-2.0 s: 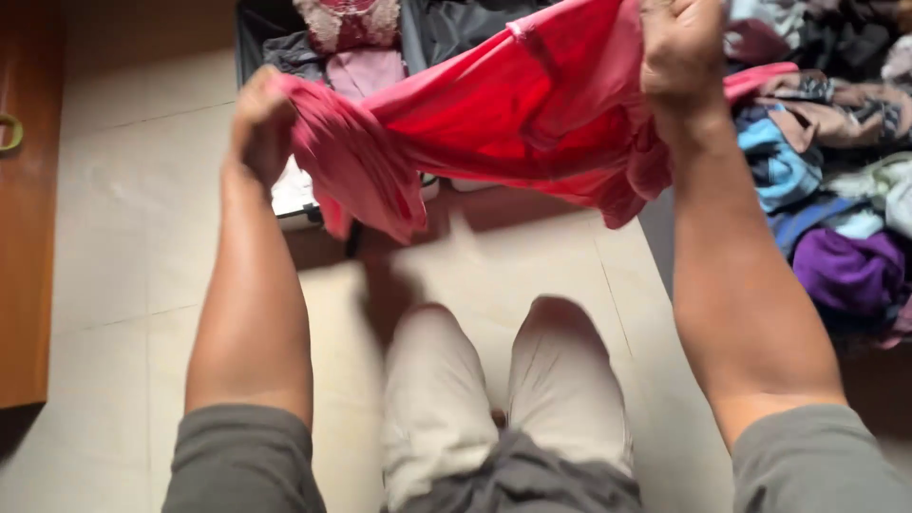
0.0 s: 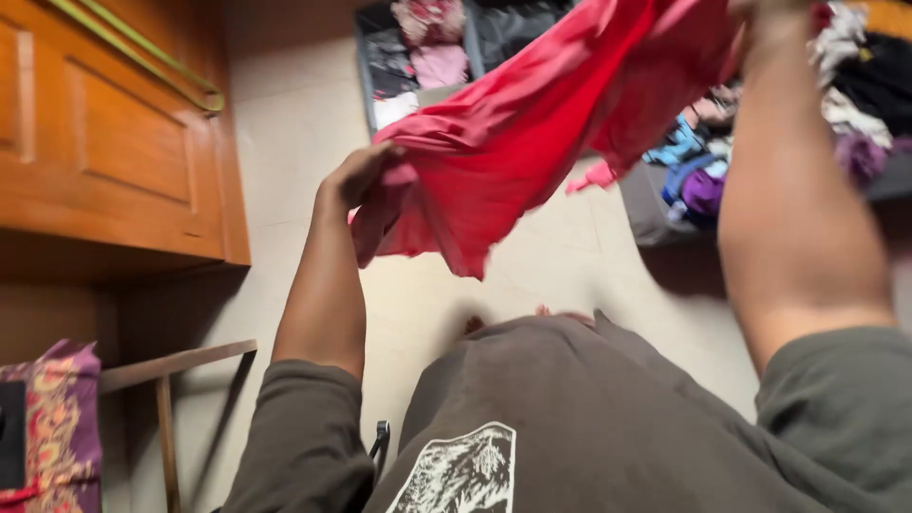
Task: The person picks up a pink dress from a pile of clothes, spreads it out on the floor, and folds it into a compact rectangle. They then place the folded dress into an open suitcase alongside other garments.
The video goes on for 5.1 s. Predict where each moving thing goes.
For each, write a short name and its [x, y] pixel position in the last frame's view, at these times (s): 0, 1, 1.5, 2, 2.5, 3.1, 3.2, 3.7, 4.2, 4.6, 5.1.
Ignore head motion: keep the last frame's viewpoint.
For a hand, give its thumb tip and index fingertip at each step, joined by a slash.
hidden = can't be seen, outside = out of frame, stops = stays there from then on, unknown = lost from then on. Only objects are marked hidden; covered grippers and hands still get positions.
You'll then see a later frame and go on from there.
pink dress: [520, 135] [469, 200] [473, 219] [453, 215] [450, 242] [466, 204] [459, 210] [434, 184] [476, 210] [469, 224] [484, 208]
left hand: [400, 149]/[406, 159] [464, 213]/[463, 162] [440, 179]/[452, 176] [396, 180]/[426, 186] [307, 203]/[317, 218] [401, 150]/[410, 165] [392, 118]/[409, 150] [340, 75]/[358, 114] [464, 232]/[458, 204] [424, 154]/[441, 152] [463, 195]/[470, 182]
right hand: outside/[705, 19] [485, 108]/[464, 123] [474, 152]/[452, 147] [485, 161]/[474, 163] [519, 168]/[516, 172] [491, 188]/[505, 156] [487, 204]/[497, 174] [489, 202]/[471, 161] [485, 137]/[468, 139] [500, 214]/[492, 204] [502, 211]/[478, 182]

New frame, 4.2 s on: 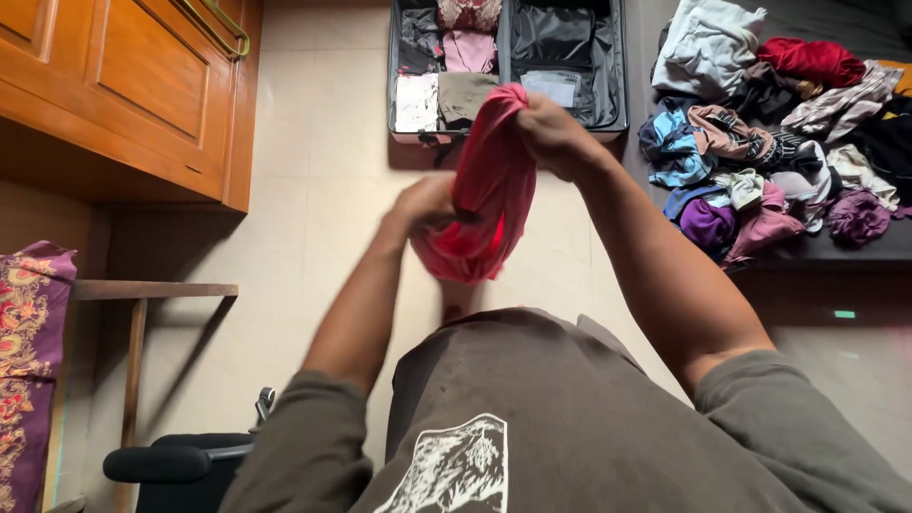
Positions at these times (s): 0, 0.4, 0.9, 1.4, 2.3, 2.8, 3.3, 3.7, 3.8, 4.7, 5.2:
pink dress: [484, 192] [476, 206] [493, 192] [491, 208] [490, 188] [505, 176] [476, 175] [501, 191] [495, 199] [434, 239] [476, 183]
left hand: [470, 214]/[466, 186] [440, 129]/[457, 129] [473, 176]/[480, 164] [473, 189]/[462, 181] [476, 150]/[492, 126] [467, 143]/[482, 135] [427, 111]/[419, 101] [481, 184]/[482, 181] [489, 184]/[496, 175] [461, 186]/[478, 186] [329, 103]/[357, 114]
right hand: [505, 118]/[487, 119] [507, 200]/[500, 189] [511, 195]/[491, 164] [506, 166]/[491, 151] [526, 200]/[518, 181] [534, 190]/[519, 141] [529, 167]/[512, 151] [504, 161]/[490, 146] [475, 177]/[475, 173] [481, 190]/[481, 188] [583, 131]/[600, 143]

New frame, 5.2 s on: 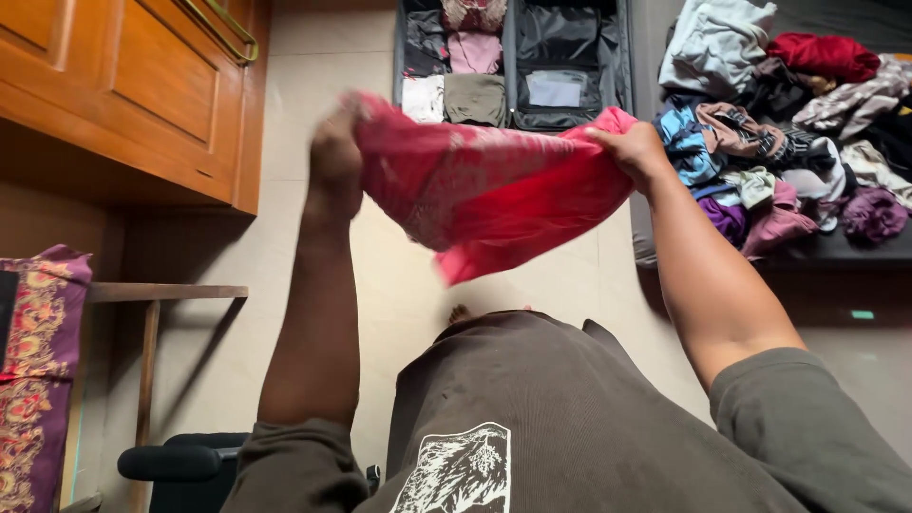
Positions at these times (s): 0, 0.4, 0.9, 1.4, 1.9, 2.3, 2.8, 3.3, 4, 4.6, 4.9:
pink dress: [484, 182] [457, 165] [477, 159] [519, 183] [533, 175] [549, 170] [561, 167] [546, 171] [487, 203] [483, 203] [489, 222]
left hand: [343, 97]/[370, 109] [291, 7]/outside [393, 30]/[440, 29] [480, 216]/[472, 220] [492, 189]/[504, 204] [510, 237]/[521, 206] [540, 185]/[533, 150] [536, 218]/[522, 210] [459, 143]/[479, 157] [450, 157]/[479, 157] [460, 175]/[476, 187]
right hand: [593, 133]/[608, 145] [630, 127]/[660, 112] [502, 96]/[481, 80] [553, 70]/[536, 69] [590, 67]/[563, 62] [608, 75]/[577, 80] [630, 70]/[591, 61] [608, 70]/[571, 61] [549, 124]/[537, 123] [489, 197]/[473, 200] [503, 189]/[485, 195]

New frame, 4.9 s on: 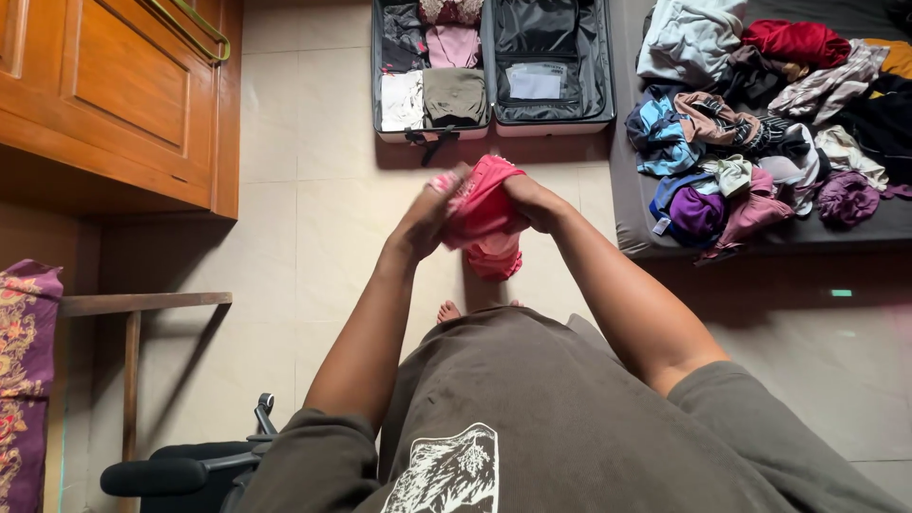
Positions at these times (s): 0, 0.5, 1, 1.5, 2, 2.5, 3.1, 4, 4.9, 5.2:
pink dress: [484, 214] [482, 231] [496, 221] [491, 219] [477, 204] [488, 190] [469, 219] [445, 222] [504, 177] [480, 205]
left hand: [455, 167]/[471, 178] [481, 177]/[489, 182] [511, 233]/[504, 240] [493, 192]/[500, 194] [480, 185]/[489, 175] [506, 188]/[519, 185] [451, 170]/[457, 170] [399, 162]/[407, 160] [481, 230]/[472, 212] [474, 151]/[498, 165]
right hand: [498, 181]/[481, 187] [488, 198]/[475, 205] [492, 240]/[489, 245] [502, 222]/[506, 226] [493, 202]/[500, 204] [484, 157]/[480, 163] [515, 206]/[502, 198] [587, 151]/[588, 126] [532, 77]/[518, 89] [509, 114]/[499, 119]

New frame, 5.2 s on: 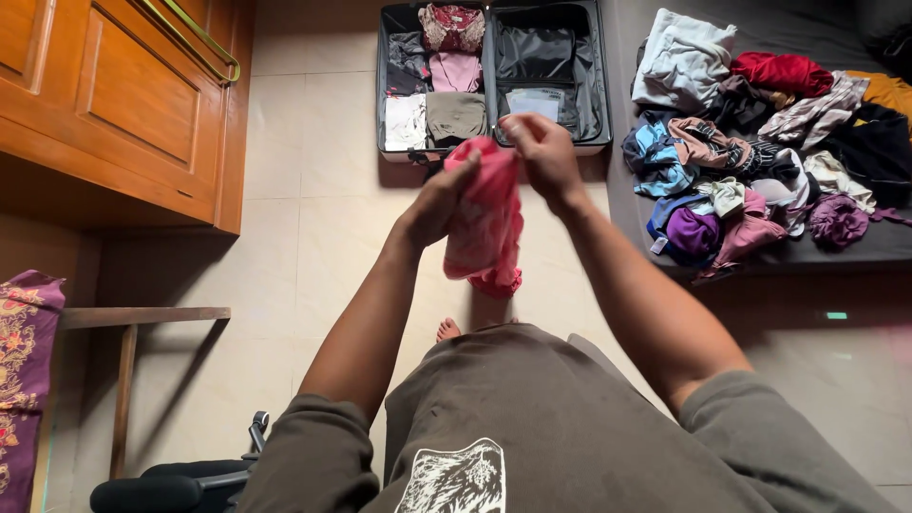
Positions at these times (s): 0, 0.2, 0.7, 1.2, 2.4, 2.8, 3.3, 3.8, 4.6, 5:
pink dress: [484, 214] [481, 219] [476, 216] [483, 232] [510, 223] [491, 236] [503, 228] [462, 245] [469, 222] [470, 215]
left hand: [480, 160]/[503, 174] [483, 158]/[500, 142] [458, 184]/[470, 170] [483, 198]/[493, 193] [520, 237]/[514, 240] [487, 208]/[499, 216] [499, 218]/[507, 224] [455, 204]/[459, 212] [410, 167]/[426, 175] [469, 157]/[487, 159]
right hand: [515, 125]/[504, 129] [523, 160]/[500, 173] [488, 192]/[469, 194] [494, 194]/[484, 191] [503, 196]/[485, 207] [508, 197]/[485, 217] [483, 178]/[457, 215] [540, 180]/[525, 200] [763, 90]/[771, 84] [491, 166]/[481, 146]

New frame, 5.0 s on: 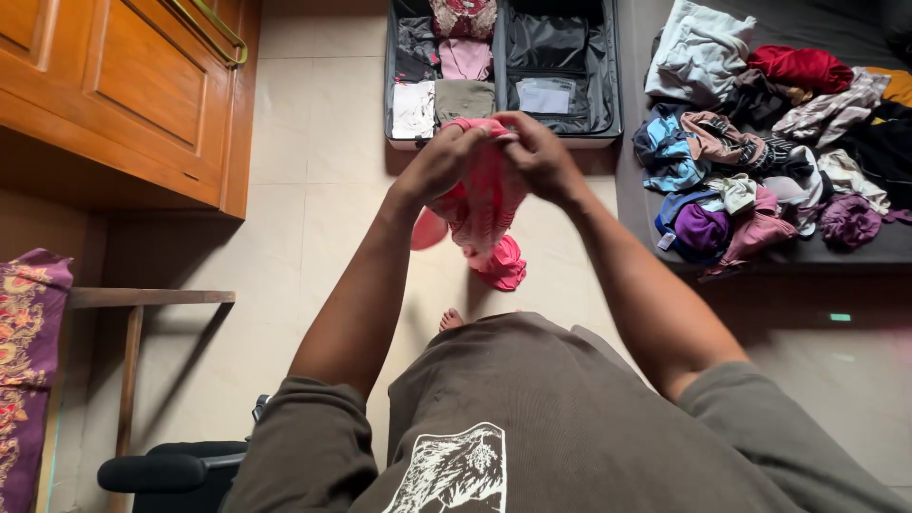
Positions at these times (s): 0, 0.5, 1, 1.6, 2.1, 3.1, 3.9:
pink dress: [479, 197] [554, 193] [569, 181] [505, 229] [498, 224] [504, 248] [503, 245]
left hand: [480, 135]/[498, 138] [520, 219]/[519, 187] [526, 217]/[522, 219] [496, 200]/[509, 196] [486, 194]/[502, 192] [511, 222]/[495, 223] [481, 214]/[472, 219]
right hand: [502, 145]/[492, 124] [585, 114]/[562, 125] [618, 94]/[607, 96] [518, 209]/[523, 205] [512, 212]/[535, 196] [509, 224]/[508, 223] [515, 219]/[511, 221]

